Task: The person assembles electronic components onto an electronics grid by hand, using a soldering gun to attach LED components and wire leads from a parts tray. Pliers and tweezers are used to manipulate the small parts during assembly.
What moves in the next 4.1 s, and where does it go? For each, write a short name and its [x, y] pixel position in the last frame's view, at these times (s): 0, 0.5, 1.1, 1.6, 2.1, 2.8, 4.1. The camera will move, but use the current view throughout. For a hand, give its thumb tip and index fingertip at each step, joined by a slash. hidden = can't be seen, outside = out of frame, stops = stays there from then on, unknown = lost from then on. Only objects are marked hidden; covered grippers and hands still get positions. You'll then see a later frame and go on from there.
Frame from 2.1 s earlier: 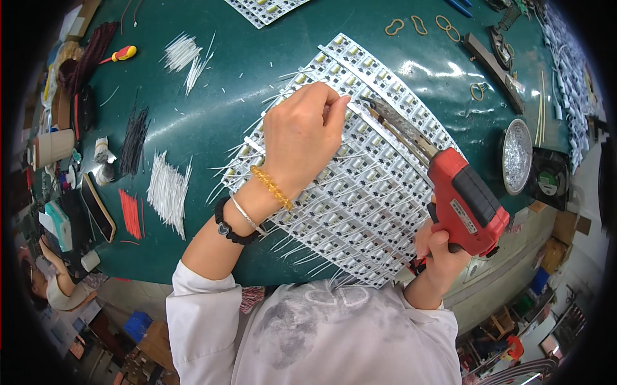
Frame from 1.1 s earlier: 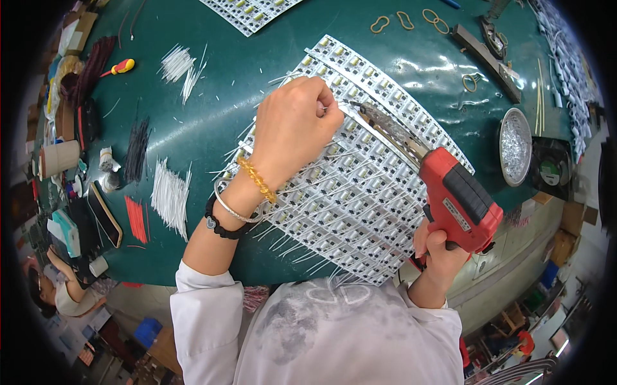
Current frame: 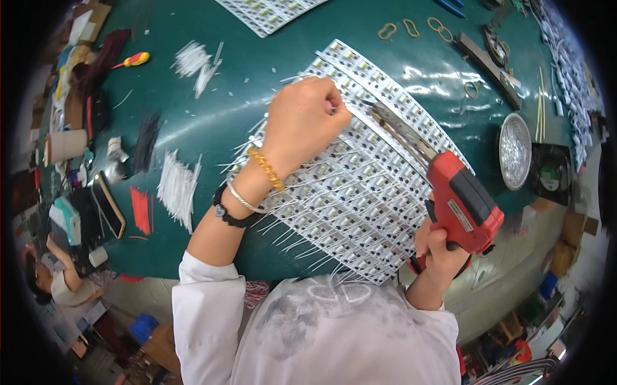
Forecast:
red soldering gun: [452, 190] [474, 199] [487, 216] [487, 218] [481, 212] [463, 198] [473, 201]
small bunch of white wire leads: hidden [198, 55] [207, 83] [215, 110] [359, 112] [352, 118] [369, 114]
left hand: [337, 107]/[329, 106] [207, 78]/[200, 78] [213, 88]/[215, 86] [211, 114]/[206, 113] [357, 124]/[350, 124] [358, 120]/[344, 126] [361, 120]/[352, 122]
right hand: [424, 228]/[437, 202] [459, 240]/[458, 204] [468, 253]/[469, 217] [469, 256]/[469, 219] [466, 257]/[465, 213] [445, 253]/[454, 211] [463, 252]/[458, 209]

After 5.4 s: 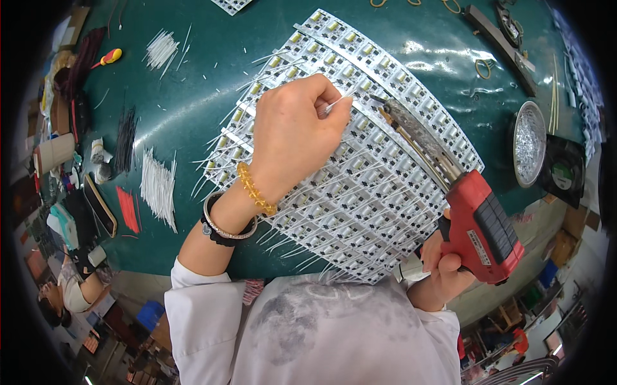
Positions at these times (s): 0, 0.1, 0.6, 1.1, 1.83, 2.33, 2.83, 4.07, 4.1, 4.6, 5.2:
red soldering gun: [472, 205] [476, 207] [481, 207] [485, 207] [481, 208] [484, 212] [483, 212] [483, 212] [483, 212] [484, 215] [486, 218]
small bunch of white wire leads: [339, 100] [345, 94] [332, 96] [306, 86] [332, 90] [330, 103] [316, 83] [348, 84] [349, 83] [349, 78] [351, 108]
left hand: [344, 104]/[332, 109] [343, 103]/[331, 108] [333, 101]/[325, 102] [311, 95]/[301, 94] [329, 95]/[321, 98] [320, 110]/[313, 111] [309, 92]/[305, 90] [339, 90]/[336, 90] [339, 89]/[334, 89] [341, 79]/[335, 80] [350, 109]/[344, 110]

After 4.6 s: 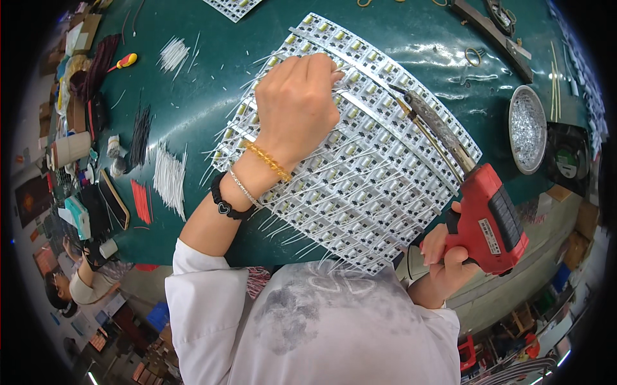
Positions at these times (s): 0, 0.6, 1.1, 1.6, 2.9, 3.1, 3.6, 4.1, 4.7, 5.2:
red soldering gun: [481, 200] [483, 203] [465, 196] [462, 197] [490, 188] [491, 183] [492, 191] [481, 195] [496, 197] [493, 189]
small bunch of white wire leads: [340, 73] [343, 100] [344, 105] [345, 105] [410, 177] [421, 206] [414, 224] [413, 224] [394, 157] [418, 211]
left hand: [333, 74]/[327, 76] [343, 101]/[336, 102] [344, 110]/[337, 106] [342, 112]/[337, 107] [402, 186]/[402, 195] [416, 212]/[408, 227] [410, 240]/[393, 258] [412, 237]/[407, 233] [385, 167]/[380, 165] [401, 217]/[400, 211]

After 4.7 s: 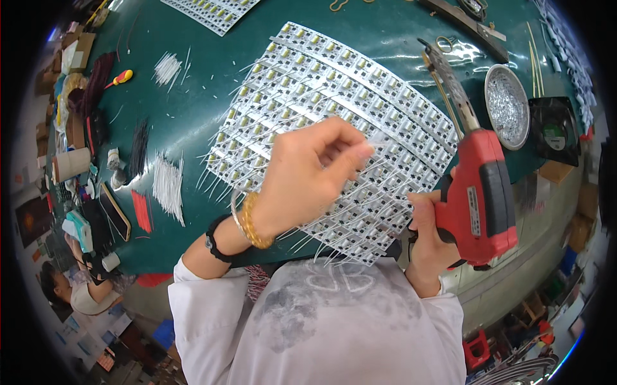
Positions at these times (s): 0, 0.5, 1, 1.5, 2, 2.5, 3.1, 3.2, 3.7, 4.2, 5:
red soldering gun: [480, 171] [475, 163] [490, 193] [453, 184] [444, 190] [459, 190] [454, 195] [454, 194] [457, 197] [468, 201] [462, 200]
small bunch of white wire leads: [372, 143] [403, 194] [323, 96] [325, 102] [324, 101] [325, 94] [343, 108] [343, 108] [342, 109] [331, 101] [348, 107]
left hand: [365, 154]/[360, 153] [387, 201]/[385, 195] [322, 100]/[310, 102] [325, 106]/[313, 109] [325, 106]/[315, 111] [321, 99]/[311, 104] [337, 118]/[328, 122] [337, 118]/[328, 121] [338, 119]/[327, 124] [324, 106]/[316, 109] [344, 114]/[335, 118]
right hand: [418, 196]/[448, 169] [411, 191]/[451, 162] [461, 245]/[463, 188] [443, 245]/[430, 198] [423, 243]/[424, 208] [440, 248]/[438, 196] [443, 253]/[433, 203] [441, 252]/[429, 205] [440, 253]/[431, 203] [451, 257]/[442, 203] unknown

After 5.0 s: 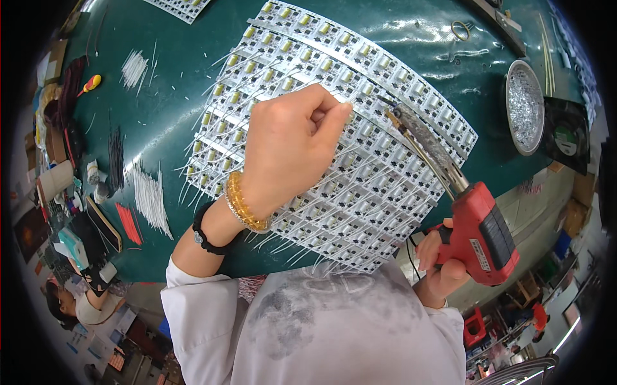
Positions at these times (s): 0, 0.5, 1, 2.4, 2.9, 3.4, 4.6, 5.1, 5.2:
red soldering gun: [473, 213] [470, 212] [466, 211] [487, 228] [475, 223] [469, 219] [485, 228] [475, 222] [474, 220]
small bunch of white wire leads: [349, 102] [350, 101] [340, 110] [360, 107] [359, 115] [358, 118] [367, 114] [361, 116] [362, 118]
left hand: [344, 111]/[333, 115] [345, 110]/[332, 118] [346, 111]/[334, 114] [356, 118]/[347, 120] [357, 122]/[345, 130] [360, 124]/[348, 133] [354, 123]/[348, 123] [360, 124]/[351, 126] [361, 125]/[352, 126]

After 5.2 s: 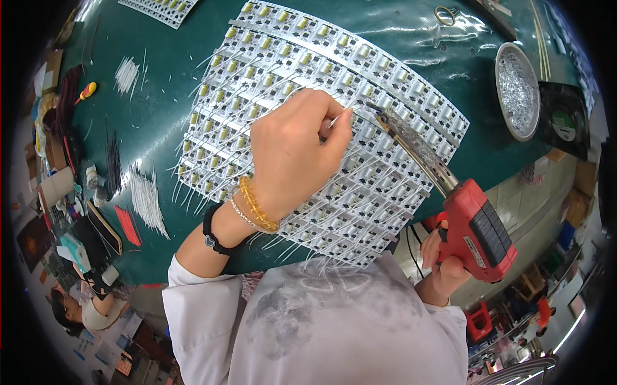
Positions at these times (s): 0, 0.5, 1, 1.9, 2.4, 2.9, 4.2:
red soldering gun: [469, 210] [461, 210] [478, 218] [474, 218] [473, 218] [482, 223] [480, 224]
small bunch of white wire leads: [344, 109] [341, 111] [348, 102] [368, 115] [367, 115] [347, 121] [374, 111]
left hand: [344, 116]/[335, 118] [342, 114]/[331, 122] [333, 107]/[332, 103] [361, 122]/[350, 122] [360, 120]/[348, 122] [341, 125]/[326, 126] [369, 117]/[355, 120]
right hand: [454, 276]/[441, 221] [426, 266]/[451, 212] [454, 276]/[456, 215] [460, 280]/[453, 214] [458, 280]/[452, 216] [462, 282]/[457, 217] [440, 274]/[451, 225]

